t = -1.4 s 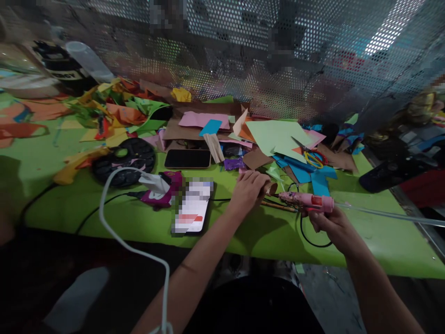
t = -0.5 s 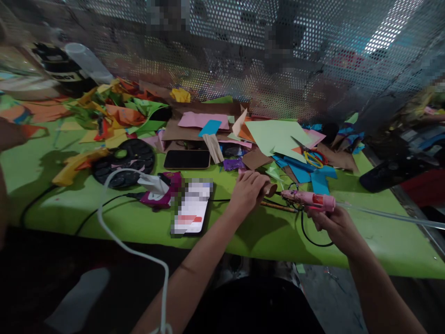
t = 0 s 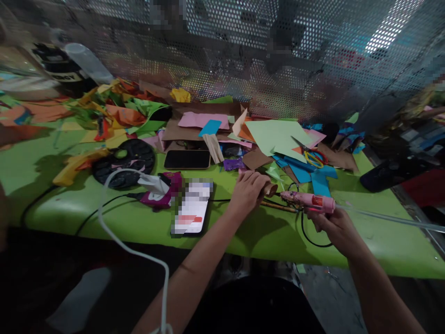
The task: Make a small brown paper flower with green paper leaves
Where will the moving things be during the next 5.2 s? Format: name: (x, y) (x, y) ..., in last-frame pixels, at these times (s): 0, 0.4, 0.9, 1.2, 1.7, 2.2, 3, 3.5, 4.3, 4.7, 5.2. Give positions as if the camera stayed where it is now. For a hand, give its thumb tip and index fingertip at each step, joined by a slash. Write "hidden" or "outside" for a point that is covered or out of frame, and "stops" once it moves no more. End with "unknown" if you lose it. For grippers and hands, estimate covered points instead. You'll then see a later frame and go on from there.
pink hot glue gun: (313, 201) (310, 204) (312, 205) (317, 200) (315, 201) (310, 205) (333, 198) (370, 197) (370, 206) stops
rolled brown paper flower: (268, 188) (269, 188) (269, 188) (269, 189) (269, 189) (268, 188) (267, 185) (258, 182) (253, 177) stops
left hand: (263, 188)/(268, 183) (265, 187)/(268, 183) (264, 187)/(269, 183) (263, 187)/(269, 183) (263, 187)/(269, 183) (262, 187)/(268, 183) (257, 187)/(266, 180) (257, 184)/(262, 177) (252, 181)/(255, 172) (256, 184)/(263, 170) (262, 185)/(262, 175)
right hand: (306, 210)/(304, 213) (305, 213)/(305, 218) (307, 216)/(307, 219) (310, 210)/(311, 216) (308, 212)/(310, 217) (304, 216)/(305, 218) (325, 206)/(315, 210) (368, 193)/(364, 203) (277, 178)/(279, 176) (280, 176)/(280, 178) (281, 175)/(279, 163)

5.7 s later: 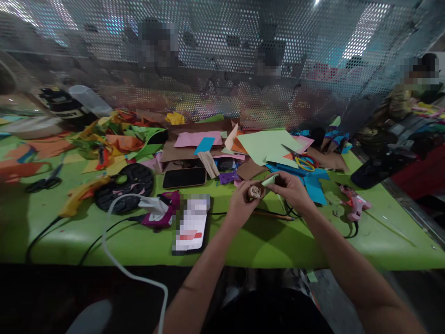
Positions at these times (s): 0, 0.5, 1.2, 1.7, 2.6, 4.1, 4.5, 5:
light green paper leaf piece: (270, 181) (263, 180) (268, 182) (276, 181) (267, 188) (260, 188) (258, 187) (257, 185)
left hand: (258, 197)/(261, 183) (258, 193)/(256, 188) (253, 198)/(258, 186) (259, 195)/(258, 184) (264, 196)/(264, 184) (265, 196)/(258, 196) stops
right hand: (265, 186)/(266, 181) (265, 185)/(263, 177) (268, 183)/(269, 181) (279, 174)/(282, 176) (266, 174)/(277, 180) (258, 179)/(264, 183) (254, 182)/(260, 184) (249, 183)/(256, 182)

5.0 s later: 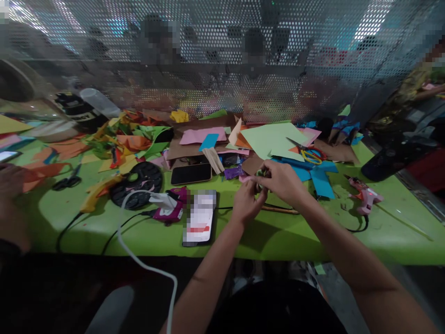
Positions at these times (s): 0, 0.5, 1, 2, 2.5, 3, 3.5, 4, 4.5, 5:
left hand: (265, 187)/(261, 190) (263, 185)/(262, 180) (262, 185)/(264, 177) (264, 184)/(263, 185) (263, 183)/(262, 180) (266, 186)/(262, 179) (260, 182)/(264, 184) (261, 183)/(266, 180) stops
right hand: (253, 178)/(260, 177) (264, 166)/(269, 167) (261, 167)/(268, 171) (259, 170)/(262, 168) (264, 179)/(263, 180) (262, 180)/(262, 184) (262, 179)/(258, 182) (265, 181)/(259, 183) (267, 180)/(263, 184) (267, 182)/(264, 185)

